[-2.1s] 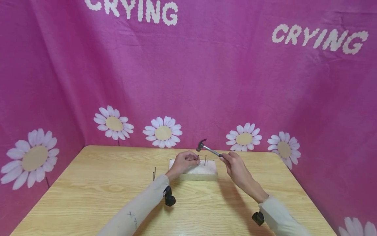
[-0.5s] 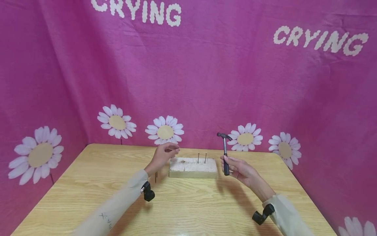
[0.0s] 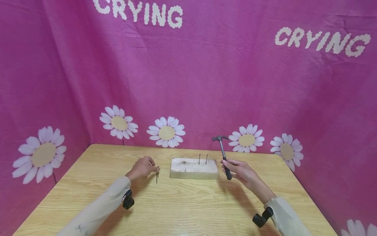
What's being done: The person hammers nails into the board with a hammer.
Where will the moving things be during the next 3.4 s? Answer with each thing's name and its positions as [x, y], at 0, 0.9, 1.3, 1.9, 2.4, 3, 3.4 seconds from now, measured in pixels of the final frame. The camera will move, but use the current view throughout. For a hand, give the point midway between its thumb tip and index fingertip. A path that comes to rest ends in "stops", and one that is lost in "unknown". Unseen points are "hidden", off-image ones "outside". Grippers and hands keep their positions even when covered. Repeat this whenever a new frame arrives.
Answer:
small claw hammer: [223, 153] [221, 152] [220, 154] [219, 159] [221, 155] [216, 150] [214, 149]
dark metal nail: [157, 178] [154, 175] [160, 161] [184, 157] [194, 159] stops
left hand: [161, 166] [158, 172] [166, 159] [188, 153] [197, 154] stops

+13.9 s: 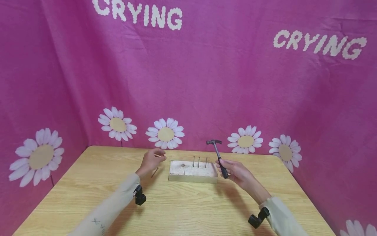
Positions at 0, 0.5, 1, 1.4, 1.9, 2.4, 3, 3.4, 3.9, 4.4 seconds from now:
small claw hammer: [218, 155] [217, 156] [215, 157] [216, 158] [216, 159] [216, 159] [211, 156] [207, 155] [203, 157] [203, 152]
dark metal nail: [155, 172] [154, 173] [155, 171] [155, 169] [164, 164] [173, 159] [184, 159] [188, 161] stops
left hand: [169, 154] [159, 166] [155, 170] [159, 168] [169, 158] [177, 154] [188, 155] [191, 155] stops

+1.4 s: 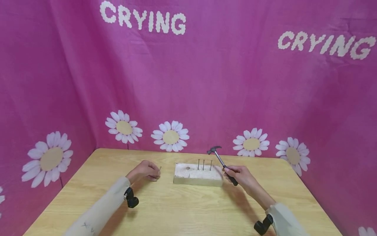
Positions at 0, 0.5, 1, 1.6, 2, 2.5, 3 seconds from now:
small claw hammer: [221, 161] [221, 162] [221, 161] [216, 159] [212, 158] [207, 159] [207, 155]
dark metal nail: [160, 171] [169, 166] [177, 161] [189, 162] [192, 163] stops
left hand: [164, 170] [174, 160] [181, 156] [192, 157] [196, 158] stops
right hand: [224, 167] [225, 167] [225, 167] [221, 165] [218, 165] [216, 163] [216, 160]

